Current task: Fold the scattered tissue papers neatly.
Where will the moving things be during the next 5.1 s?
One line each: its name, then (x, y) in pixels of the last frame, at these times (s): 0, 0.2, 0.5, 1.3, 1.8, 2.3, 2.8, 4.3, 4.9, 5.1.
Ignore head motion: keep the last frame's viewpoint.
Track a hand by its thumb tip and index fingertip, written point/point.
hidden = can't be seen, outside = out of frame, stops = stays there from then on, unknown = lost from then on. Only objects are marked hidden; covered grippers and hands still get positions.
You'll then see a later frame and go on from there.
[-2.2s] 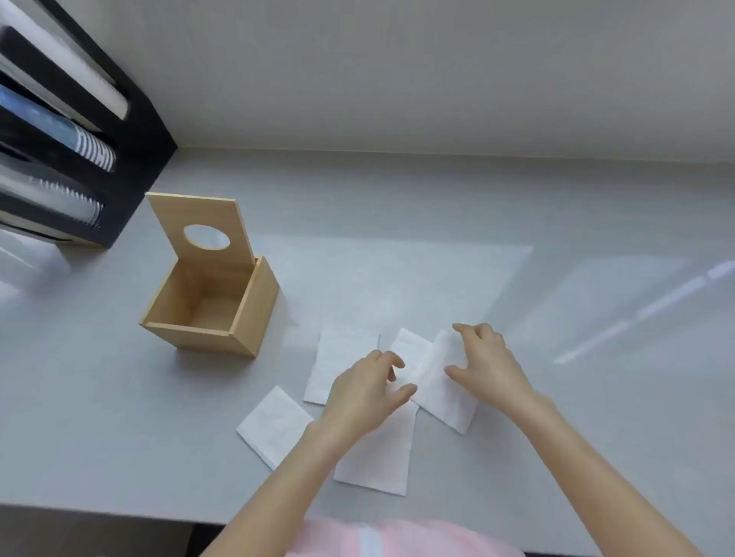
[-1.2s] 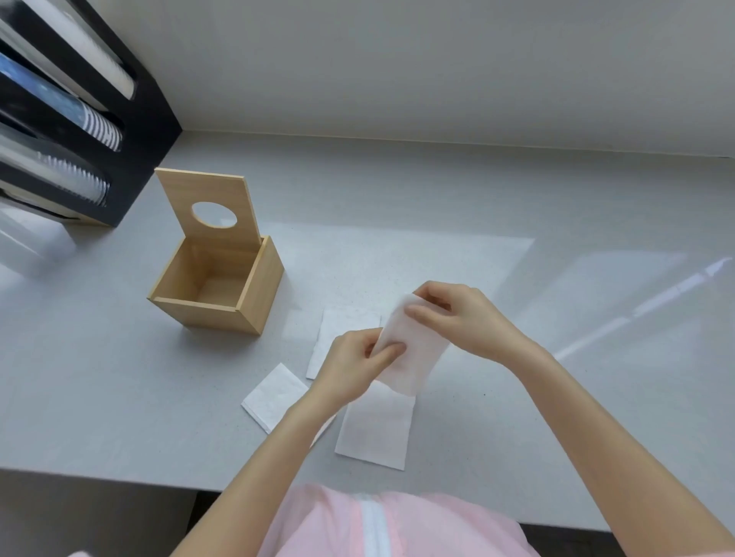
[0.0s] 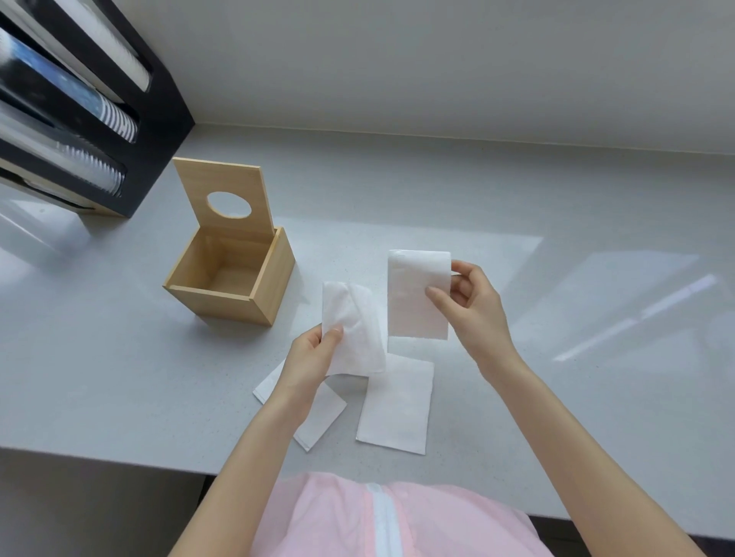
white folded tissue: (418, 294) (399, 301) (374, 331) (371, 343) (345, 348) (336, 349) hidden hidden hidden hidden
white folded tissue: (396, 404) (396, 404) (396, 404) (396, 404) (396, 405) (417, 372) (378, 367) (302, 365) (304, 365) hidden
white folded tissue: (372, 323) (372, 323) (372, 323) (372, 323) (372, 323) (372, 323) hidden (356, 346) (355, 335) (313, 362)
left hand: (340, 324)/(357, 328) (346, 317)/(369, 321) (343, 318)/(376, 316) (360, 343)/(378, 339) (338, 346)/(349, 340) (327, 349)/(339, 337) (358, 348)/(385, 352) (295, 360)/(309, 348) (300, 360)/(317, 347) (314, 356)/(336, 345)
right hand: (429, 284)/(439, 263) (409, 283)/(407, 271) (385, 314)/(384, 307) (389, 322)/(391, 320) (410, 368)/(413, 360) (418, 347)/(415, 337) (377, 335)/(373, 322) (382, 330)/(378, 322) (372, 305)/(366, 291) (344, 332)/(335, 322)

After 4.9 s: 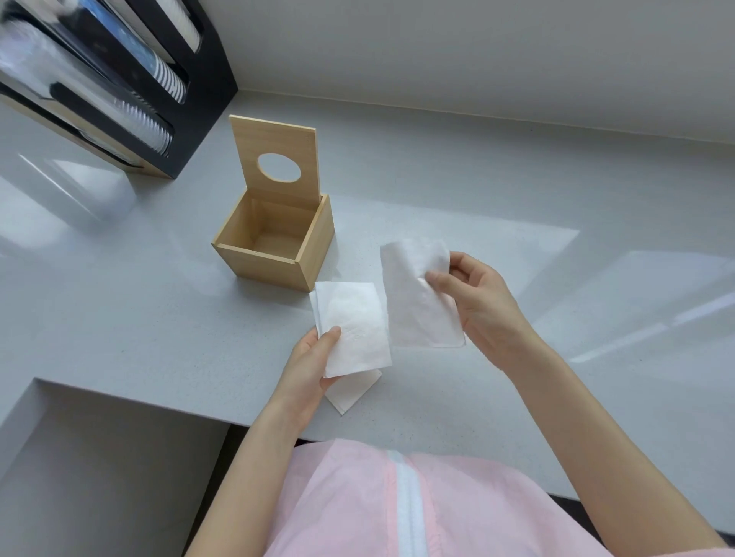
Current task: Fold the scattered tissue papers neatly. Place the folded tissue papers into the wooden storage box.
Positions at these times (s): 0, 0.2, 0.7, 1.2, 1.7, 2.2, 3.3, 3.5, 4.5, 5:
white folded tissue: (420, 294) (377, 317) (370, 328) (314, 341) (270, 336) (252, 331) hidden hidden hidden hidden
white folded tissue: (349, 387) (349, 387) (349, 387) (349, 387) (315, 361) (292, 313) (196, 335) (180, 321) (182, 246) (220, 212)
left hand: (341, 326)/(357, 316) (357, 322)/(379, 313) (339, 314)/(373, 307) (298, 340)/(313, 327) (258, 336)/(273, 322) (239, 329)/(254, 316) (225, 338)/(242, 321) (209, 324)/(223, 304) (181, 234)/(182, 231) (214, 200)/(209, 195)
right hand: (423, 274)/(418, 260) (391, 299)/(384, 288) (388, 308)/(383, 297) (362, 314)/(352, 313) (345, 352)/(350, 343) (330, 311)/(331, 296) (231, 330)/(252, 298) (228, 315)/(259, 285) (255, 250)/(264, 236) (292, 211)/(290, 209)

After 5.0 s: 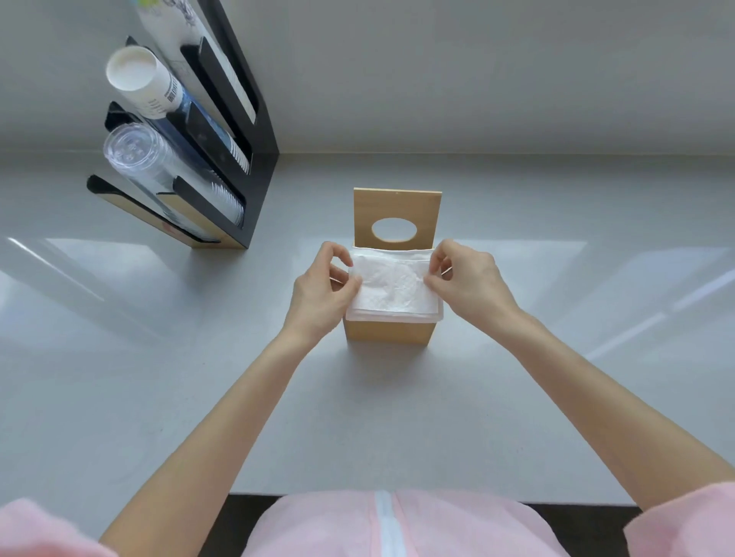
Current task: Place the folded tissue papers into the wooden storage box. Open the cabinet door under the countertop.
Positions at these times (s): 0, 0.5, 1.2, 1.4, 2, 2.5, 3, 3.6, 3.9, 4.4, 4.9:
white folded tissue: (394, 285) (396, 285) (390, 300) (391, 301) (390, 301) (396, 302) (396, 302) (396, 302) hidden hidden hidden
left hand: (356, 271)/(356, 267) (363, 266)/(366, 265) (348, 291)/(360, 298) (348, 289)/(357, 294) (358, 275)/(372, 274) (369, 302)/(360, 264) (421, 422)/(383, 354) outside/(397, 555) outside outside outside
right hand: (433, 270)/(430, 269) (436, 270)/(420, 266) (427, 292)/(419, 298) (426, 292)/(422, 301) (418, 277)/(403, 268) (418, 313)/(422, 262) (475, 432)/(476, 356) outside/(509, 526) outside outside outside/(457, 555)

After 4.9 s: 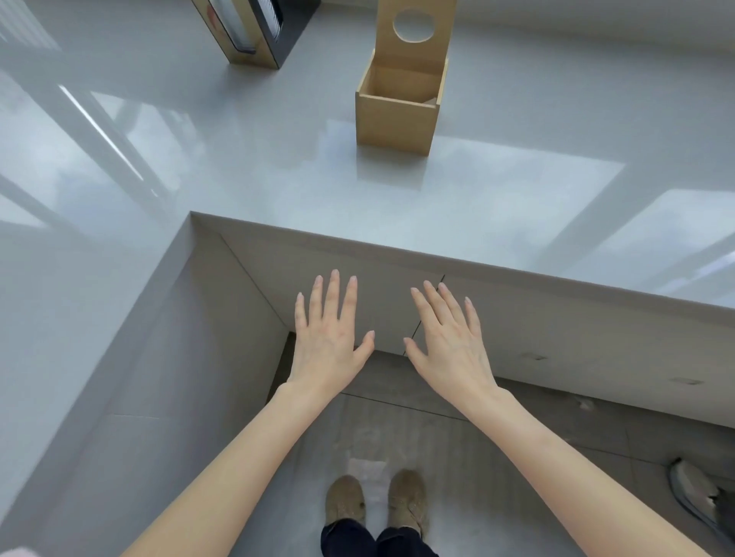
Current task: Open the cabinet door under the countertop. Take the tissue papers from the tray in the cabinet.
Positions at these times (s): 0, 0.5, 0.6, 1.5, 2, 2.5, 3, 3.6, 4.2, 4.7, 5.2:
white cabinet door: (322, 293) (322, 293) (324, 283) (313, 309) (269, 336) (238, 349) (230, 351) (189, 361) stops
left hand: (369, 333)/(347, 291) (392, 314)/(378, 278) (393, 313)/(383, 275) (361, 349)/(361, 332) (287, 411)/(288, 393) (207, 440)/(218, 412) (203, 447)/(196, 411) (289, 417)/(259, 372) (304, 355)/(271, 305) (292, 317)/(269, 273) (317, 303)/(297, 263)
right hand: (408, 328)/(415, 277) (424, 321)/(427, 280) (423, 314)/(426, 276) (394, 382)/(382, 354) (316, 464)/(292, 438) (243, 507)/(198, 473) (232, 495)/(212, 454) (327, 420)/(325, 366) (331, 365)/(347, 306) (312, 332)/(332, 288) (341, 311)/(355, 274)

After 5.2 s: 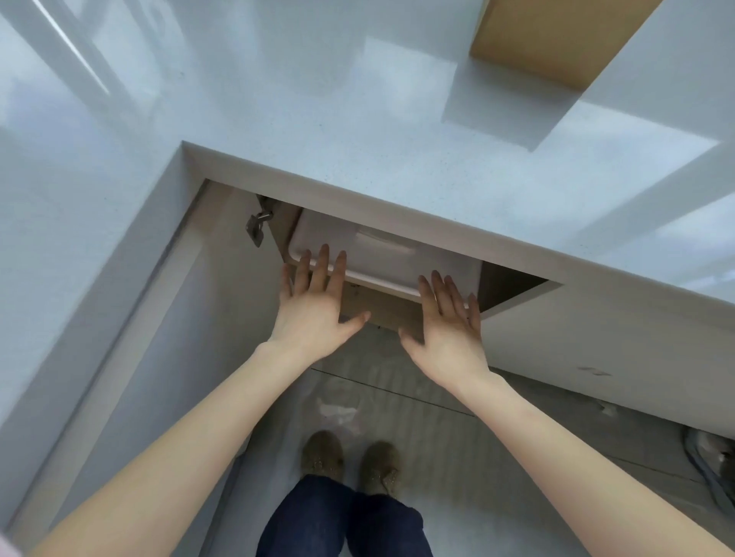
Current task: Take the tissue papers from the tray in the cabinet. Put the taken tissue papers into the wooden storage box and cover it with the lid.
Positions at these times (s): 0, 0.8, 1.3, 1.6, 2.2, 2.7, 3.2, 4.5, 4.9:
stack of white tissues: (385, 242) (385, 242) (391, 232) (392, 233) (378, 258) (369, 302) (379, 332) outside outside
left hand: (367, 304)/(340, 242) (373, 245)/(358, 213) (373, 230)/(363, 218) (373, 236)/(365, 222) (364, 248)/(343, 246) (346, 300)/(347, 290) (338, 317)/(340, 304) outside outside
right hand: (401, 319)/(423, 266) (402, 248)/(423, 227) (395, 228)/(412, 232) (400, 228)/(416, 233) (386, 256)/(391, 249) (383, 307)/(383, 289) (414, 328)/(426, 298) outside outside

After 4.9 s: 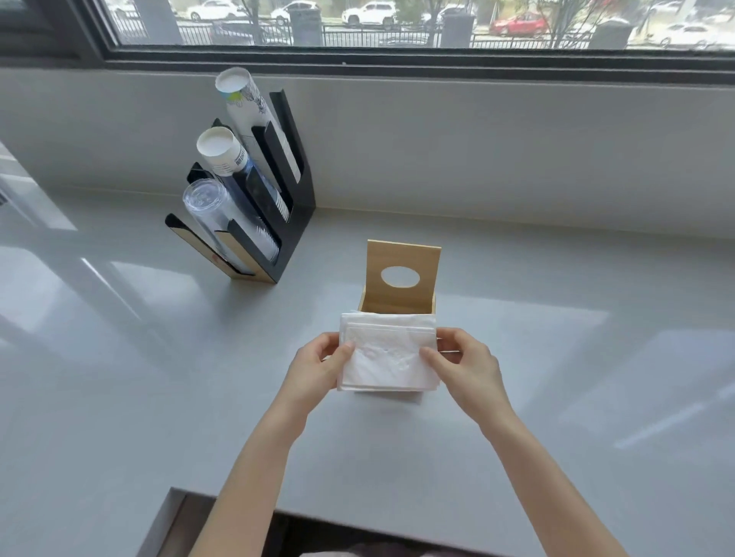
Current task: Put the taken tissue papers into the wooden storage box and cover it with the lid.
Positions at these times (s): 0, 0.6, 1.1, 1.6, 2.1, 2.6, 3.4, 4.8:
stack of white tissues: (388, 351) (395, 324) (394, 324) (391, 331) (393, 333) (393, 333) (389, 328) hidden
wooden box lid with oval hole: (401, 274) (401, 274) (401, 274) (401, 274) (401, 274) (401, 274) (402, 279) (397, 321)
left hand: (350, 337)/(358, 336) (367, 311)/(358, 318) (368, 307)/(361, 312) (363, 325)/(369, 318) (373, 325)/(368, 335) (383, 327)/(376, 343) (383, 253)/(386, 237) (357, 346)/(374, 336)
right hand: (425, 345)/(424, 330) (428, 315)/(432, 311) (431, 317)/(425, 307) (428, 330)/(417, 319) (421, 333)/(411, 336) (413, 336)/(403, 341) (435, 254)/(423, 243) (418, 353)/(412, 345)

